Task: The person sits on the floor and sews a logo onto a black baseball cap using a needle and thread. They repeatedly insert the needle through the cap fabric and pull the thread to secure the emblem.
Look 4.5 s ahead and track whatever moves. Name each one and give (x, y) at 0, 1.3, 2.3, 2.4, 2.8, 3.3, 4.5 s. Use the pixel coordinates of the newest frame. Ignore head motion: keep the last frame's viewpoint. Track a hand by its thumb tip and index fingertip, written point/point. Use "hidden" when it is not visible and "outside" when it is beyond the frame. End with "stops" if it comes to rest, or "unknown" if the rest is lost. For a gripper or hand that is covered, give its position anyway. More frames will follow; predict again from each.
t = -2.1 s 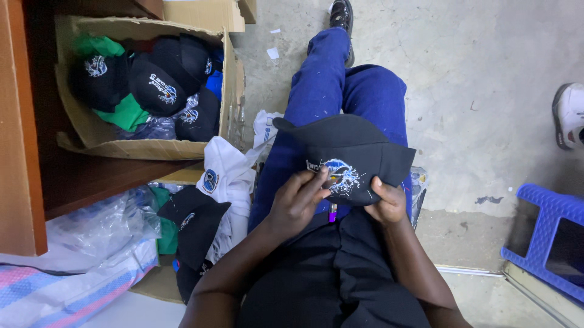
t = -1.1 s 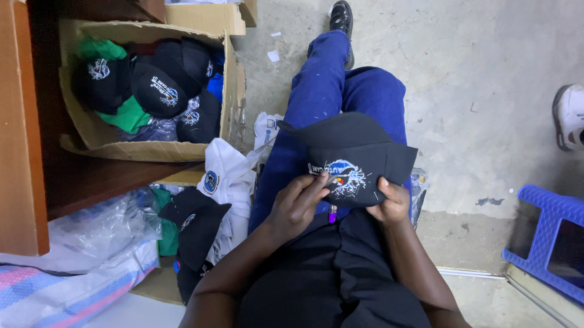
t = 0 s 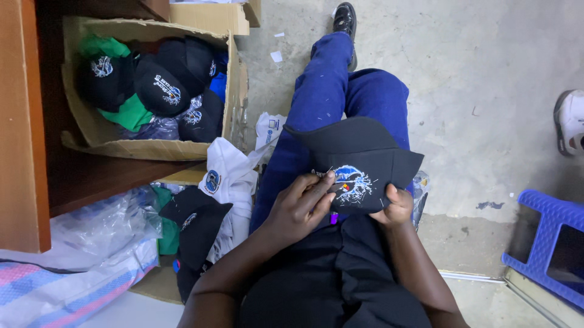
left hand: (334, 199)/(335, 178) (338, 197)/(337, 178) (328, 194)/(326, 175) (331, 196)/(329, 176) (333, 193)/(335, 175) (320, 190)/(329, 172) (330, 197)/(329, 179)
right hand: (390, 187)/(370, 177) (381, 189)/(360, 180) (381, 195)/(365, 172) (380, 191)/(365, 172) (376, 194)/(364, 167) (370, 196)/(362, 168) (370, 198)/(360, 169)

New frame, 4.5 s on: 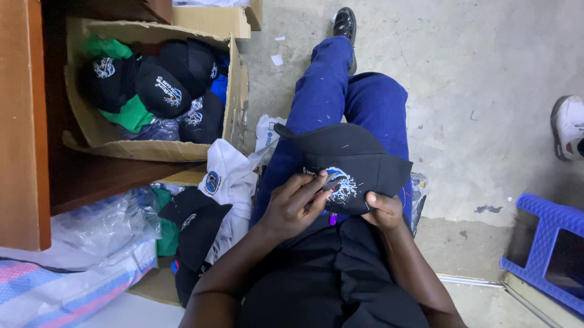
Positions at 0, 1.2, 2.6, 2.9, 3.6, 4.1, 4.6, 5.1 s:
black baseball cap with embroidered logo: (347, 167) (348, 168) (350, 170) (352, 169) (355, 156) (333, 160) (316, 149) (318, 144)
small pink-handled thread snips: (327, 185) (325, 184) (325, 181) (326, 179) (308, 171) (281, 148) (267, 155) (266, 155)
left hand: (330, 197)/(329, 179) (326, 196)/(321, 176) (327, 194)/(325, 177) (328, 193)/(326, 175) (318, 183)/(314, 158) (296, 153)/(296, 153) (273, 160)/(270, 172) (276, 161)/(268, 150)
right hand: (369, 199)/(360, 171) (362, 209)/(353, 185) (377, 200)/(366, 178) (378, 201)/(368, 176) (386, 186)/(381, 162) (391, 120)/(371, 129) (349, 123)/(352, 131) (376, 97)/(380, 89)

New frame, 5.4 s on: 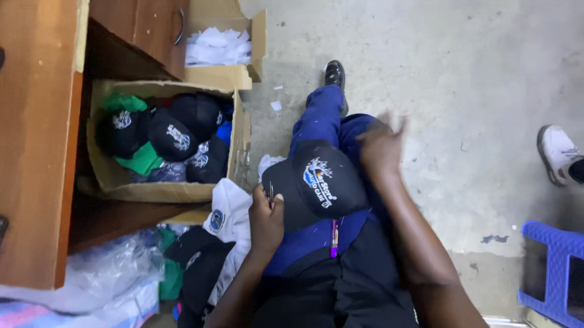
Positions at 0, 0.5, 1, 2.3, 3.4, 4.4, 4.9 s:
black baseball cap with embroidered logo: (315, 183) (312, 183) (320, 183) (345, 168) stops
small pink-handled thread snips: (271, 196) (264, 197) hidden (330, 208) stops
left hand: (276, 201)/(269, 189) (276, 201)/(272, 191) (274, 170)/(268, 151) (332, 222)/(329, 199) (330, 220)/(327, 197) (330, 215)/(329, 196) (329, 214)/(330, 196)
right hand: (363, 137)/(367, 130) (374, 150)/(369, 139) (338, 195)/(333, 178) (357, 199)/(364, 182) (353, 201)/(360, 181) (356, 199)/(364, 177) (355, 198)/(362, 177)

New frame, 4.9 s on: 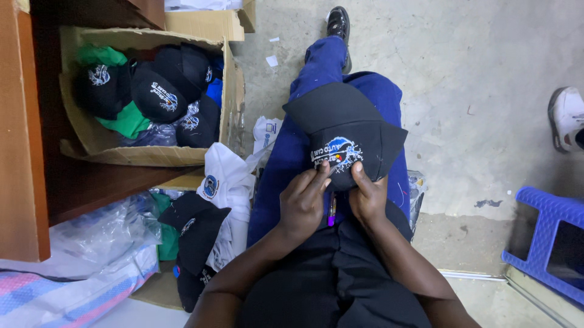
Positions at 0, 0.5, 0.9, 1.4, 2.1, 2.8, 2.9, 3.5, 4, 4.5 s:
black baseball cap with embroidered logo: (346, 134) (342, 137) (332, 142) (334, 138) (332, 137) (328, 137) stops
small pink-handled thread snips: (328, 174) (332, 179) (317, 168) (318, 163) (316, 161) (312, 166) (312, 165) (311, 160) (306, 159) (310, 151)
left hand: (328, 185)/(330, 166) (333, 190)/(339, 172) (323, 179)/(335, 167) (332, 181)/(338, 166) (329, 179)/(336, 167) (326, 177)/(331, 166) (326, 177)/(331, 166) (322, 177)/(327, 163) (321, 178)/(329, 169) (323, 170)/(329, 168)
right hand: (358, 168)/(367, 144) (352, 167)/(361, 148) (346, 164)/(351, 151) (343, 163)/(347, 154) (337, 160)/(343, 155) (336, 163)/(340, 157) stops

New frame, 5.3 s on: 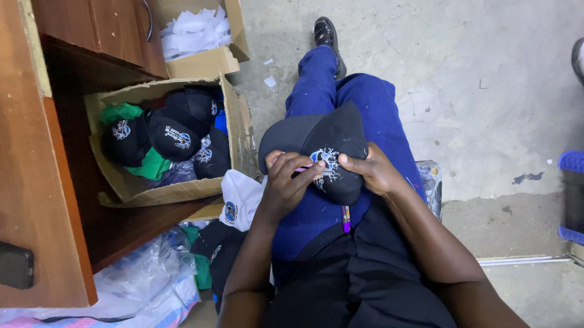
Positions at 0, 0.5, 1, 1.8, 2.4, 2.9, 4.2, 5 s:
small pink-handled thread snips: (308, 170) (310, 173) (309, 176) (311, 178) (315, 181) (328, 190) stops
left hand: (319, 178)/(325, 171) (324, 181)/(330, 174) (323, 188)/(324, 173) (325, 189)/(324, 176) (327, 192)/(322, 179) (336, 204)/(329, 187) stops
right hand: (336, 162)/(335, 160) (339, 162)/(338, 160) (341, 162)/(338, 159) (340, 167)/(338, 162) (340, 172)/(338, 167) stops

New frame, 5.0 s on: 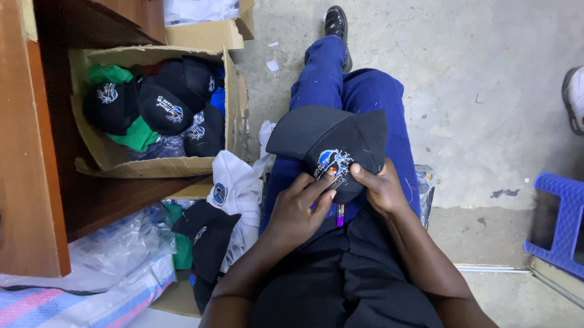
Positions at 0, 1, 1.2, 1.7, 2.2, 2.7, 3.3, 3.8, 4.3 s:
black baseball cap with embroidered logo: (332, 148) (332, 149) (332, 148) (333, 148) (335, 154) (347, 197) (359, 227) (356, 220) (364, 215)
small pink-handled thread snips: (333, 184) (332, 184) (332, 184) (333, 184) (335, 190) (340, 247) (349, 268) (348, 265) (347, 270)
left hand: (334, 198)/(336, 180) (331, 200)/(335, 180) (330, 199)/(333, 180) (331, 200)/(335, 181) (339, 204)/(339, 187) (343, 258)/(348, 247) (353, 279)/(354, 270) (350, 273)/(354, 267) (350, 282)/(349, 269)
right hand: (351, 169)/(348, 160) (350, 171)/(348, 166) (350, 171)/(348, 164) (351, 170)/(349, 166) (354, 174)/(350, 167) (365, 230)/(368, 206) (375, 260)/(381, 242) (373, 252)/(378, 234) (392, 254)/(397, 226)

